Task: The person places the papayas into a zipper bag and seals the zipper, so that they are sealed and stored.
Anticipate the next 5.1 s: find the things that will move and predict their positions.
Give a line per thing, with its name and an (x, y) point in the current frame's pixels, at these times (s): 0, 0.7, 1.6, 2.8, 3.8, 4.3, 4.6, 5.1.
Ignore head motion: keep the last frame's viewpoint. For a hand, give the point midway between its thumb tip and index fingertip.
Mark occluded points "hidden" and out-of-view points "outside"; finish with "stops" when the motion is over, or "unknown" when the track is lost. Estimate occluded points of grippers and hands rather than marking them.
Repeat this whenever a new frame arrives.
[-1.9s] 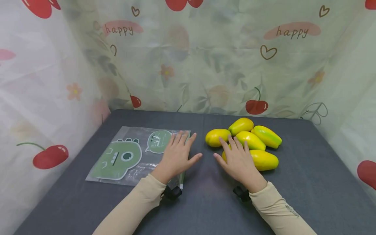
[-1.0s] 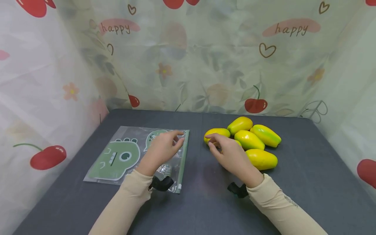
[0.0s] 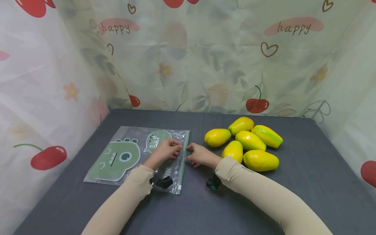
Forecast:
clear zipper bag with green cartoon print: (140, 157) (140, 156) (139, 156) (136, 150) (141, 153) stops
left hand: (181, 145) (185, 149) (179, 143) (167, 121) (177, 136) stops
right hand: (186, 152) (185, 153) (183, 152) (182, 153) (183, 154) (182, 154) (187, 151) (204, 138)

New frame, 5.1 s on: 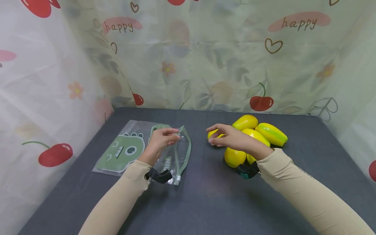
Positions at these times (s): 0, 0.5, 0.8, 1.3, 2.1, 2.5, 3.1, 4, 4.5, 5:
clear zipper bag with green cartoon print: (144, 149) (144, 149) (146, 149) (150, 149) (152, 150) stops
yellow papaya: (265, 159) (265, 159) (265, 159) (265, 159) (265, 159) (265, 159) (265, 162) (269, 156) (265, 148) (252, 147)
left hand: (180, 133) (179, 132) (177, 129) (176, 126) (177, 126) (177, 127) stops
right hand: (207, 136) (228, 128) (239, 129) (254, 132) (263, 146) (262, 149) (259, 155) (263, 150) (259, 143) (248, 142)

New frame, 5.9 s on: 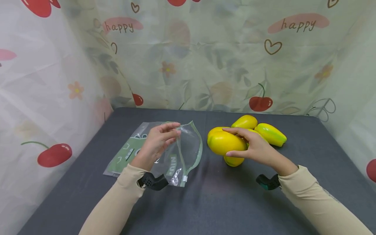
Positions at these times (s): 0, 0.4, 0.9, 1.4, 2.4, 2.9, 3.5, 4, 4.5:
yellow papaya: (227, 144) (216, 146) (204, 148) (200, 150) (196, 157) stops
right hand: (224, 141) (212, 144) (201, 146) (196, 147) (192, 149) (194, 149) (198, 149) (209, 144) (224, 133)

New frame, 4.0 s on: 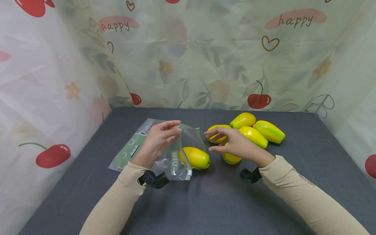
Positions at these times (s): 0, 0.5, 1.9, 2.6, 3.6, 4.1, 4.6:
yellow papaya: (232, 153) (232, 153) (232, 153) (229, 150) (224, 152) stops
right hand: (207, 142) (222, 131) (232, 138) (229, 146) (227, 149) (229, 149) (230, 149)

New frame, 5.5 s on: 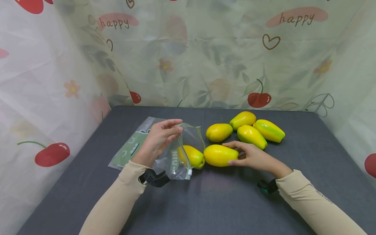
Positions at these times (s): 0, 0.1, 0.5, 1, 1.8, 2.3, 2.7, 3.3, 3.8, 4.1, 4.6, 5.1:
yellow papaya: (221, 155) (220, 155) (215, 155) (208, 154) (197, 156) (190, 156) (187, 157) stops
right hand: (224, 152) (223, 152) (218, 152) (212, 152) (202, 152) (197, 153) (196, 156) (195, 160) (196, 161) (198, 160) (210, 151) (227, 136)

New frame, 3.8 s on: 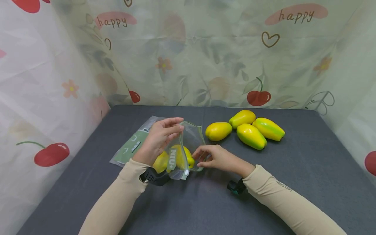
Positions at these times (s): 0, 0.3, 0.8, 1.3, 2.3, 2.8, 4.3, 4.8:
right hand: (195, 160) (197, 159) (209, 150) (226, 135) (245, 130) (247, 131) (247, 135) (246, 137)

